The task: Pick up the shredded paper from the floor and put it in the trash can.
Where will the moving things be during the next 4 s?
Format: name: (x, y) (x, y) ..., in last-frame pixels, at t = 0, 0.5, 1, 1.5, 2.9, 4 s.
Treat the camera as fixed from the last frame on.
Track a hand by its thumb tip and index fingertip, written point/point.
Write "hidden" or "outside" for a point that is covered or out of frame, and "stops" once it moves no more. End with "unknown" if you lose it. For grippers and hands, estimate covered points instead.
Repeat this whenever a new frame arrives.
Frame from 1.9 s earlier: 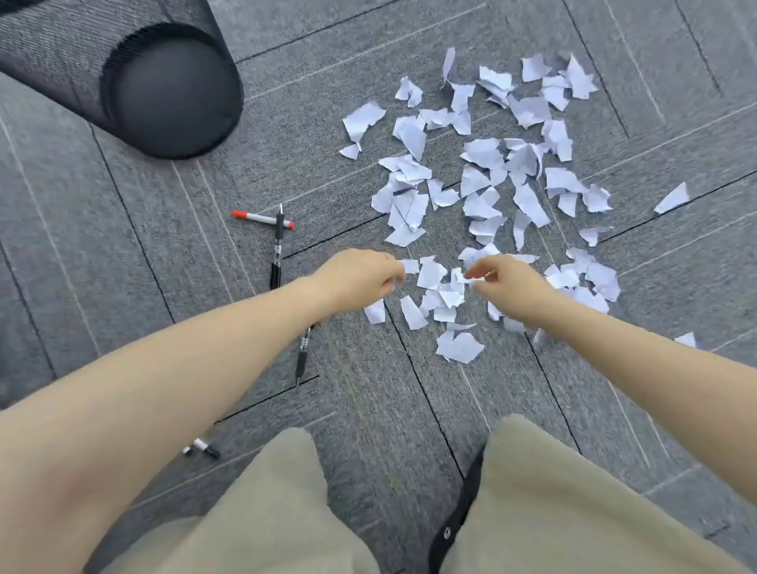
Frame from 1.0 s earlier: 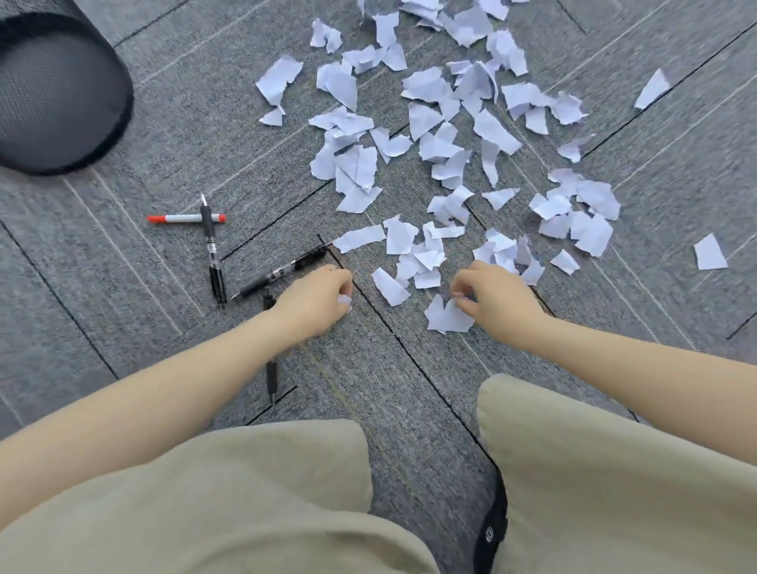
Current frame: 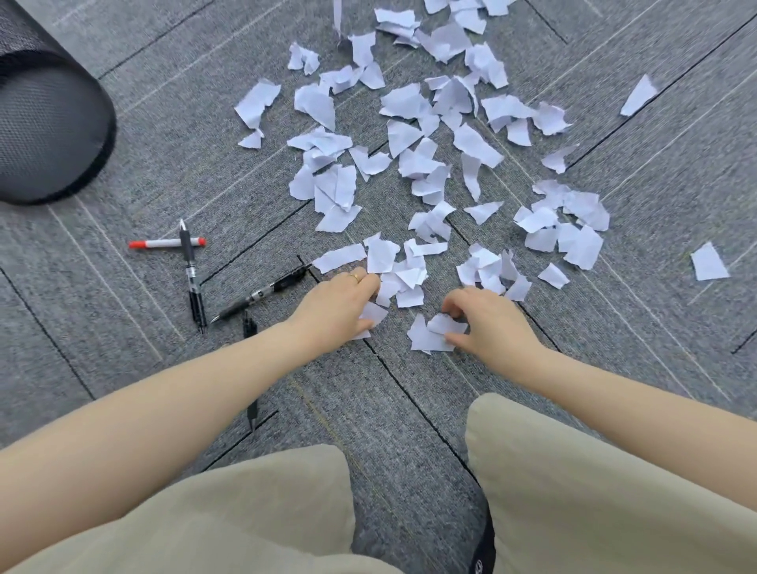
bunch of white paper scraps: (370, 316) (370, 320) (345, 260) (363, 232) (336, 192) (350, 195)
bunch of white paper scraps: (435, 333) (429, 338) (412, 340) (407, 348) (403, 277) (385, 286)
left hand: (375, 316)/(370, 290) (362, 317)/(359, 315) (329, 263)/(329, 257) (347, 234)/(353, 238) (338, 209)/(321, 193) (337, 208)/(332, 203)
right hand: (445, 332)/(446, 310) (445, 329)/(447, 329) (415, 335)/(422, 339) (422, 329)/(405, 323) (418, 259)/(415, 257) (393, 278)/(392, 275)

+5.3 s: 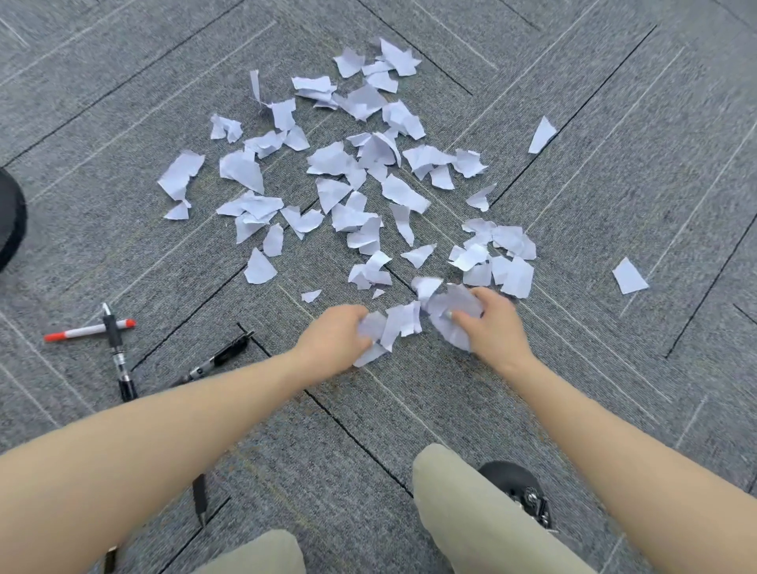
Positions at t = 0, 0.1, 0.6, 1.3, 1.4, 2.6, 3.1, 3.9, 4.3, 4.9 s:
bunch of white paper scraps: (386, 328) (388, 318) (430, 323) (364, 291) (355, 268) outside hidden hidden hidden hidden
bunch of white paper scraps: (451, 311) (471, 301) (503, 283) (509, 277) (506, 272) outside hidden hidden hidden hidden
bunch of white paper scraps: (260, 267) (260, 267) (260, 267) (260, 267) (260, 267) (260, 267) (260, 267) (260, 267) (255, 277) (311, 293)
left hand: (366, 329)/(363, 334) (375, 320)/(367, 324) (406, 308)/(415, 301) (369, 284)/(368, 274) (354, 266)/(354, 257) outside outside (219, 264)/(231, 243) (237, 269)/(235, 260) (308, 282)/(303, 289)
right hand: (447, 309)/(456, 301) (466, 293)/(475, 292) (500, 272)/(522, 282) (512, 273)/(516, 279) (513, 264)/(515, 267) outside (19, 106)/(26, 96) (368, 268)/(383, 249) (370, 270)/(381, 257) (376, 272)/(378, 255)

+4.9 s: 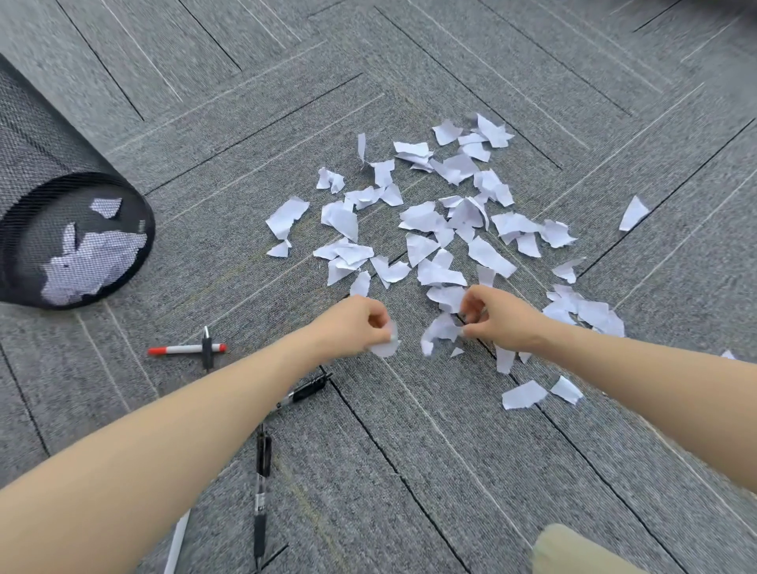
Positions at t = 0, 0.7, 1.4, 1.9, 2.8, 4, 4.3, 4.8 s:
bunch of white paper scraps: (386, 341) (396, 342) (427, 348) (450, 353) (382, 275) (336, 257) (329, 259) (349, 257)
bunch of white paper scraps: (440, 331) (432, 334) (456, 312) (512, 347) (496, 336) (482, 274) (490, 258) (482, 258)
left hand: (393, 333)/(386, 338) (388, 346)/(384, 350) (413, 360)/(414, 368) (450, 356)/(455, 366) (387, 285)/(386, 288) (336, 274)/(322, 245) (340, 272)/(313, 240) (335, 270)/(335, 267)
right hand: (457, 331)/(460, 314) (434, 341)/(449, 337) (459, 306)/(469, 317) (515, 354)/(524, 362) (492, 341)/(498, 344) (491, 288)/(492, 291) (476, 254)/(491, 247) (481, 265)/(495, 260)

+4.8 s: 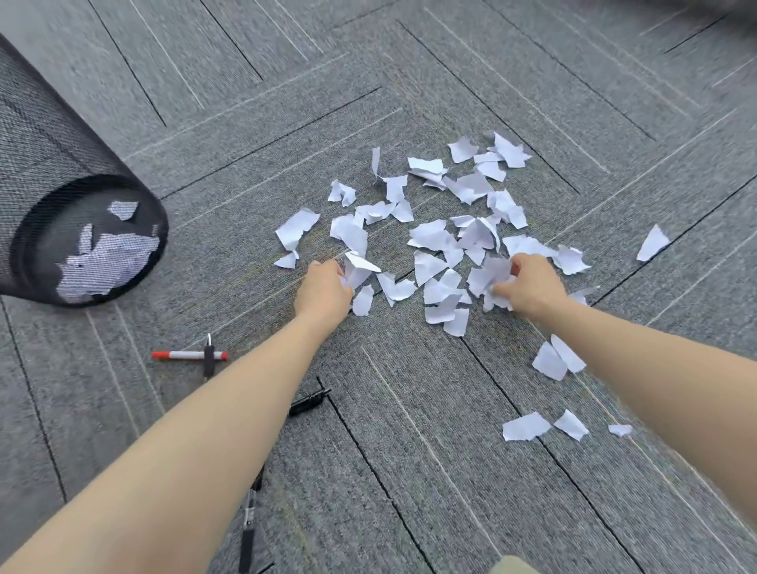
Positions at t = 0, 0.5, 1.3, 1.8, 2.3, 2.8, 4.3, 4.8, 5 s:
bunch of white paper scraps: (356, 270) (322, 255) outside hidden hidden hidden hidden hidden hidden
bunch of white paper scraps: (490, 281) (475, 254) outside hidden hidden hidden hidden hidden hidden
bunch of white paper scraps: hidden hidden hidden hidden (345, 305) (364, 293) (414, 297) (369, 305) (370, 308)
bunch of white paper scraps: hidden hidden hidden (440, 327) (440, 327) (454, 321) (436, 271) (424, 267) (424, 266)
left hand: (340, 284)/(340, 280) (326, 267)/(325, 261) outside outside (295, 275)/(299, 271) (370, 298)/(351, 281) (407, 295)/(394, 280) (368, 290)/(365, 280) (365, 294)/(370, 290)
right hand: (489, 287)/(504, 282) (470, 257)/(477, 260) outside outside (429, 269)/(427, 267) (457, 312)/(471, 312) (442, 279)/(453, 292) (433, 274)/(439, 250) (437, 278)/(438, 267)

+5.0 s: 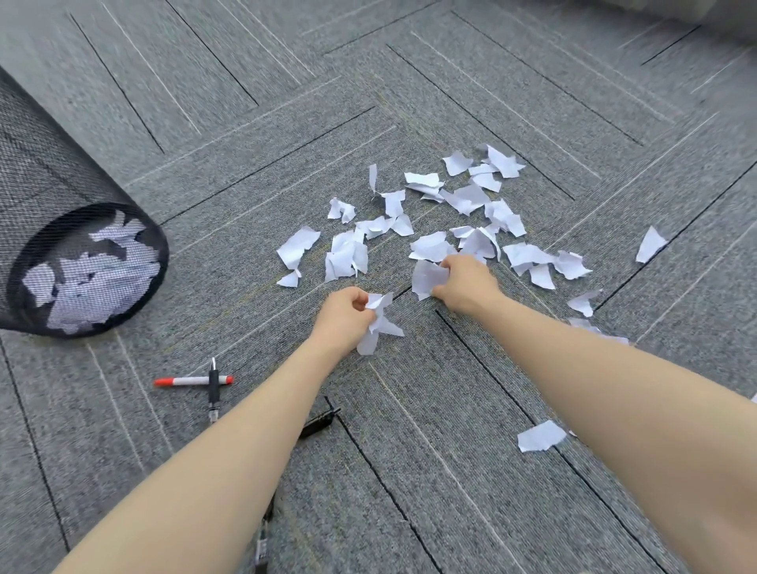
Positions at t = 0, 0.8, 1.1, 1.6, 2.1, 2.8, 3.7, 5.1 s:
bunch of white paper scraps: (377, 322) (320, 299) (296, 235) (305, 239) (374, 244) (361, 255) hidden hidden
bunch of white paper scraps: (428, 278) (361, 337) (359, 339) (358, 335) (365, 334) (386, 309) outside hidden
left hand: (371, 309)/(375, 304) (322, 303)/(319, 304) (292, 240)/(294, 242) (299, 249)/(285, 235) (363, 253)/(359, 243) (347, 257)/(346, 249) outside (251, 325)/(247, 310)
right hand: (441, 289)/(442, 278) (365, 338)/(378, 311) (377, 334)/(376, 318) (376, 328)/(375, 307) (384, 340)/(374, 325) (392, 316)/(388, 317) outside (466, 331)/(458, 318)

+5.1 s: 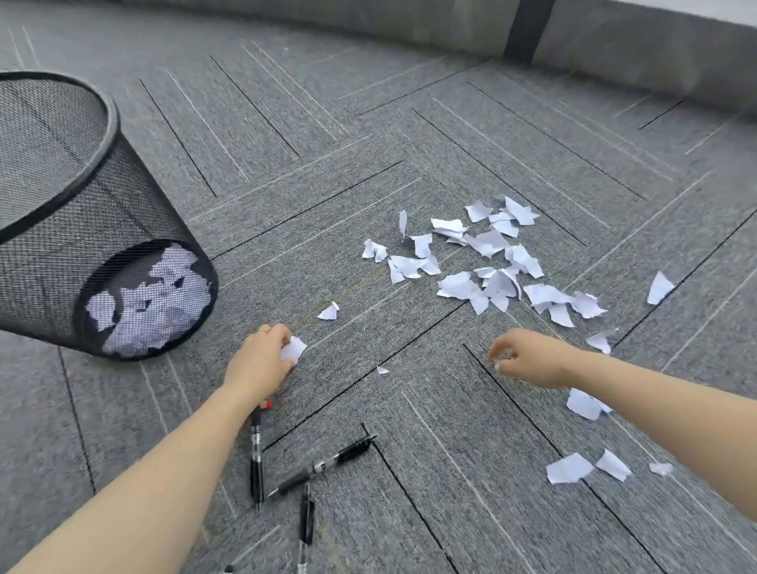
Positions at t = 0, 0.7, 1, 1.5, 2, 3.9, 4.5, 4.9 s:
bunch of white paper scraps: (293, 349) (344, 308) (349, 307) (352, 310) (373, 304) (351, 249) hidden hidden
left hand: (292, 353)/(288, 339) (339, 315)/(317, 299) (332, 309)/(334, 310) (340, 327)/(340, 329) (365, 297)/(365, 300) (354, 236)/(350, 239) unknown
right hand: (493, 364)/(484, 352) (482, 381)/(483, 323) (483, 381)/(484, 322) (488, 385)/(484, 322) (495, 373)/(482, 328) (513, 287)/(510, 295) unknown

